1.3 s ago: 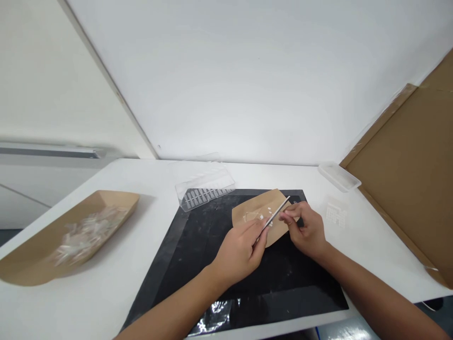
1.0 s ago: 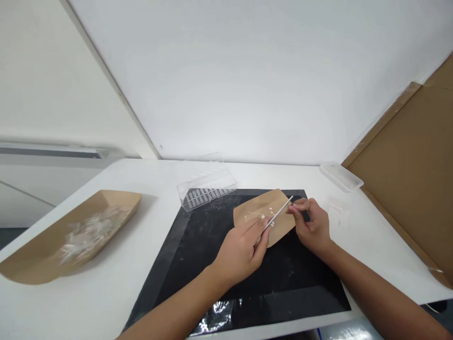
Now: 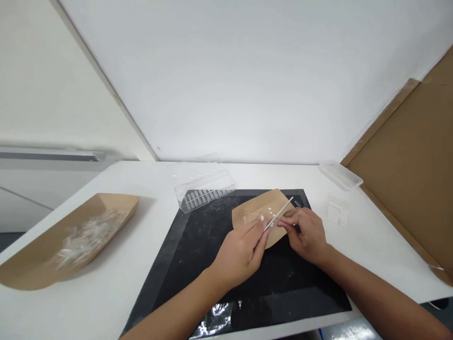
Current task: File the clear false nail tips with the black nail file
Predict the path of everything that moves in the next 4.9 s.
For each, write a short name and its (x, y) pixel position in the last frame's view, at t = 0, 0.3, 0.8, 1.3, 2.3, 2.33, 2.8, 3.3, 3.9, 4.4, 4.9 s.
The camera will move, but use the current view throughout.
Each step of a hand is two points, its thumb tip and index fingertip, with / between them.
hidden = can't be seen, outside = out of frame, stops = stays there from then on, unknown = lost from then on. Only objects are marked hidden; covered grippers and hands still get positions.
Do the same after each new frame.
black nail file: (273, 221) (272, 220) (274, 220) (270, 219) (266, 214) (265, 215) (268, 215) (269, 218) (270, 217) (266, 214) (242, 202)
clear false nail tip: (280, 220) (282, 216) (281, 218) (278, 216) (285, 208) (286, 206) (277, 214) (284, 204) (280, 208) (286, 202) (280, 211)
left hand: (267, 233)/(278, 219) (267, 232)/(278, 220) (269, 233)/(276, 237) (268, 228)/(266, 245) (265, 226)/(268, 211) (265, 226)/(267, 210) (265, 225)/(267, 212) (266, 228)/(268, 214) (266, 229)/(268, 216) (262, 224)/(262, 214) (245, 206)/(248, 208)
right hand: (284, 217)/(285, 222) (285, 216)/(286, 220) (285, 219)/(285, 224) (284, 213)/(283, 221) (287, 211)/(290, 216) (289, 209)/(292, 215) (283, 212)/(284, 218) (286, 206)/(287, 211) (284, 209)/(284, 216) (288, 204)/(290, 209) (283, 212)/(285, 217)

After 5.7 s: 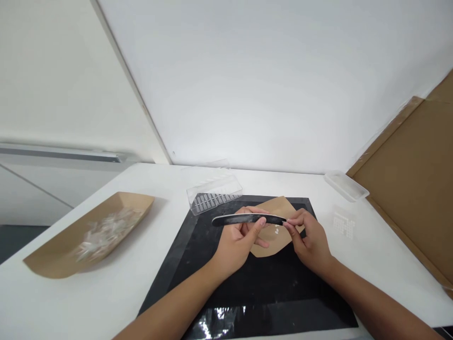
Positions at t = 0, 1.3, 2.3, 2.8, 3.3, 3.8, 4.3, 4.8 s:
black nail file: (249, 218) (261, 226) (265, 246) (268, 246) (269, 245) (268, 244) (268, 242) (265, 242)
clear false nail tip: (285, 222) (293, 212) (284, 218) (283, 218) (282, 220) (277, 227) (277, 223) (272, 230)
left hand: (267, 219)/(267, 216) (261, 217)/(274, 211) (280, 236)/(277, 254) (279, 239)/(273, 264) (278, 239)/(278, 259) (275, 237)/(276, 252) (275, 236)/(274, 253) (273, 235)/(277, 243)
right hand: (288, 223)/(291, 227) (295, 212)/(298, 217) (286, 221)/(287, 226) (286, 217)/(288, 226) (284, 218)/(286, 227) (281, 221)/(285, 230) (282, 217)/(284, 227) (278, 222)/(281, 232)

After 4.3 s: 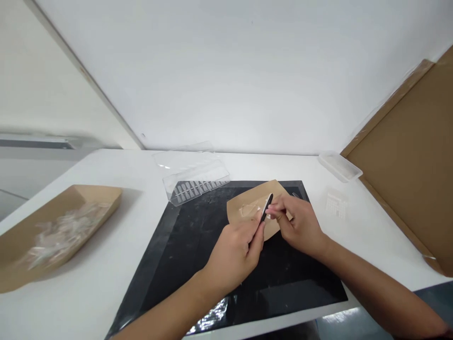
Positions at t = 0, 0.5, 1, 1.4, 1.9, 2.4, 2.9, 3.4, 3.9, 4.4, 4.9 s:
black nail file: (257, 230) (254, 231) (254, 231) (256, 228) (258, 228) (251, 223) (245, 217) stops
clear false nail tip: (267, 211) (261, 219) (262, 212) (267, 200) (269, 200) (279, 207) (295, 187) (288, 196) (297, 187) stops
left hand: (264, 224)/(263, 241) (263, 223)/(267, 230) (263, 224)/(266, 239) (262, 224)/(270, 224) (262, 226)/(269, 216) (258, 220)/(264, 205) (252, 216)/(258, 203) stops
right hand: (272, 204)/(275, 214) (268, 209)/(271, 219) (269, 203)/(272, 213) (270, 203)/(274, 212) (271, 203)/(277, 212) (281, 206)/(287, 211) (297, 189)/(302, 192) (291, 200)/(295, 203) (299, 189)/(301, 189) (299, 192)/(299, 193) (296, 197)/(297, 197)

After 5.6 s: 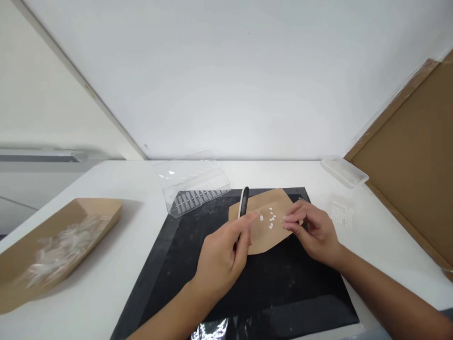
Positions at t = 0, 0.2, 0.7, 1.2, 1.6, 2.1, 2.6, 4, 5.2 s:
black nail file: (240, 225) (243, 227) (249, 230) (250, 231) (249, 230) (248, 229) (233, 219) (247, 233) (202, 217)
clear false nail tip: (284, 223) (279, 226) (275, 237) (272, 240) (271, 238) (270, 236) (282, 218) hidden hidden
small brown paper tray: (265, 220) (265, 220) (265, 220) (265, 220) (265, 220) (265, 220) (265, 220) (266, 220) (247, 230)
left hand: (247, 228)/(253, 212) (256, 232)/(264, 224) (270, 241)/(276, 237) (269, 243)/(272, 245) (265, 242)/(269, 246) (262, 241)/(268, 243) (250, 222)/(255, 219) (264, 240)/(262, 231) (216, 220)/(224, 222)
right hand: (286, 221)/(287, 224) (281, 230)/(281, 231) (279, 239)/(278, 238) (278, 240)/(278, 243) (276, 238)/(277, 242) (276, 237)/(278, 241) (285, 218)/(287, 221) (306, 219)/(304, 220) (293, 236)/(293, 236)

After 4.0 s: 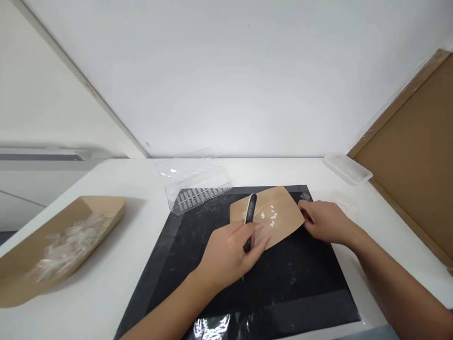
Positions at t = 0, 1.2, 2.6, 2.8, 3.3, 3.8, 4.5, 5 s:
black nail file: (248, 231) (202, 215) (216, 221) (220, 219) (220, 222) (223, 222) (227, 217) (237, 228)
clear false nail tip: hidden hidden hidden hidden hidden hidden (286, 215) (287, 206)
small brown paper tray: (267, 218) (248, 226) stops
left hand: (265, 238)/(263, 229) (217, 218)/(224, 220) (226, 221)/(234, 224) (229, 220)/(235, 224) (231, 220)/(235, 226) (234, 218)/(236, 227) (234, 213)/(234, 210) unknown
right hand: (308, 217)/(306, 218) (295, 234)/(294, 234) (292, 216)/(287, 213) (290, 216)/(284, 212) (287, 219)/(285, 220) (289, 220)/(290, 220) (289, 216)/(287, 215) (291, 207)/(289, 208)

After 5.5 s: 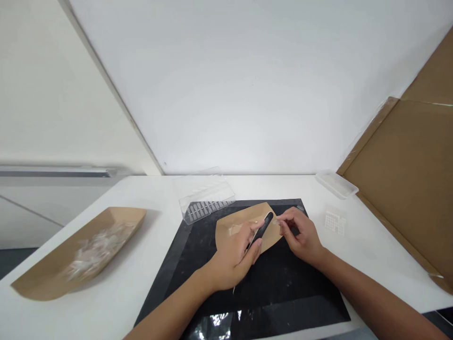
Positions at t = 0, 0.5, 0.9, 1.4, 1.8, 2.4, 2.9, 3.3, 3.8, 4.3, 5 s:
black nail file: (251, 243) (254, 245) (250, 242) (254, 243) (253, 242) (257, 245) (256, 243) (257, 242) (257, 242) (248, 234) (241, 228)
clear false nail tip: (277, 219) (272, 224) (274, 221) (273, 225) (273, 226) (269, 228) (267, 227) (269, 225) (269, 226) (300, 201) (302, 197)
left hand: (259, 242)/(267, 223) (261, 242)/(268, 227) (261, 237)/(262, 222) (263, 239)/(267, 248) (261, 240)/(261, 252) (262, 241)/(260, 251) (261, 240)/(259, 250) (261, 240)/(259, 250) (262, 240)/(260, 249) (255, 227)/(252, 238) (248, 220)/(247, 232)
right hand: (282, 223)/(277, 221) (277, 227)/(274, 231) (279, 222)/(282, 231) (277, 226)/(278, 232) (276, 228)/(277, 235) (274, 226)/(276, 236) (272, 226)/(276, 237) (271, 226)/(275, 237) (272, 224)/(277, 235) (303, 202)/(300, 202) (306, 198)/(302, 195)

